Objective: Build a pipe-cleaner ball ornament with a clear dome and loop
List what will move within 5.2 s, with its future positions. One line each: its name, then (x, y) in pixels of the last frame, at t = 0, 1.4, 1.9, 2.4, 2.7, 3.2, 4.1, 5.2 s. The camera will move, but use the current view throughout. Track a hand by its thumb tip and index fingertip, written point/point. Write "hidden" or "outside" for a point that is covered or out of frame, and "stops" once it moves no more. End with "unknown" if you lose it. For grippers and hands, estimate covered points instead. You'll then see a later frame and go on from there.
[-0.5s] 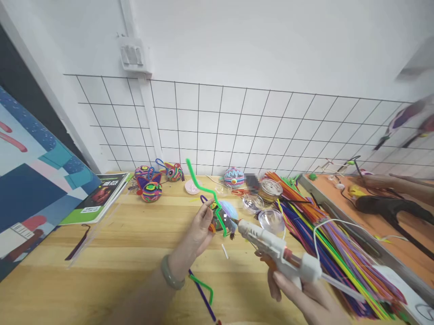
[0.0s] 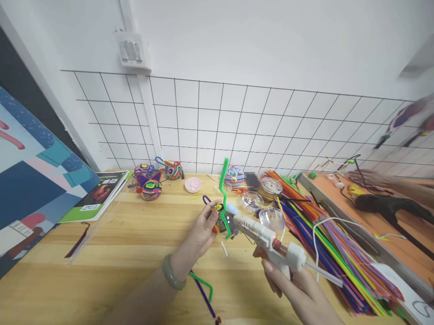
pipe-cleaner ball ornament with green stem: (223, 219) (225, 220) (225, 219) (223, 217) (217, 212) (212, 209) (222, 228) (224, 227)
white hot glue gun: (267, 240) hidden hidden (275, 253) (282, 260) (245, 277) (245, 282) (245, 282)
left hand: (217, 209)/(220, 202) (220, 211)/(221, 202) (219, 209)/(220, 201) (214, 205)/(218, 202) (208, 199)/(211, 198) (208, 197)/(207, 193) (226, 221)/(220, 204) (226, 218)/(219, 204)

